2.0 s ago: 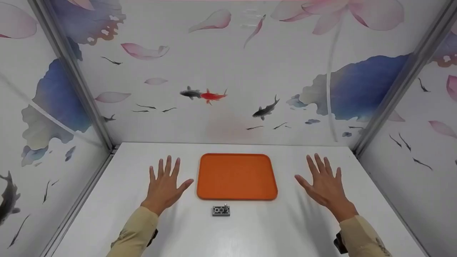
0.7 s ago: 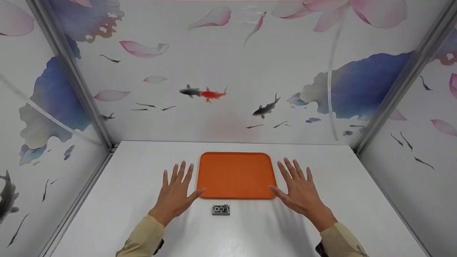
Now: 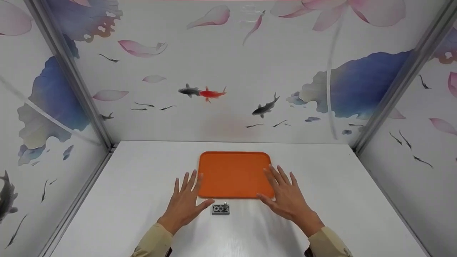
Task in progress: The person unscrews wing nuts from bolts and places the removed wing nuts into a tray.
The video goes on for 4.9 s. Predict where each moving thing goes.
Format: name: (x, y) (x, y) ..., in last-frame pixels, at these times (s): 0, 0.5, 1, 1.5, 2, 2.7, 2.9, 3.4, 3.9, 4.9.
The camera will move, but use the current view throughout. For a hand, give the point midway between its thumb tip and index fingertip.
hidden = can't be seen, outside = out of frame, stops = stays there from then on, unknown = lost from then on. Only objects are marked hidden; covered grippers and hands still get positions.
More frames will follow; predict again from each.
left hand: (211, 187) (217, 195) (220, 201) (222, 207) (222, 210) (223, 209) (224, 210) (225, 210) (226, 210) (227, 202)

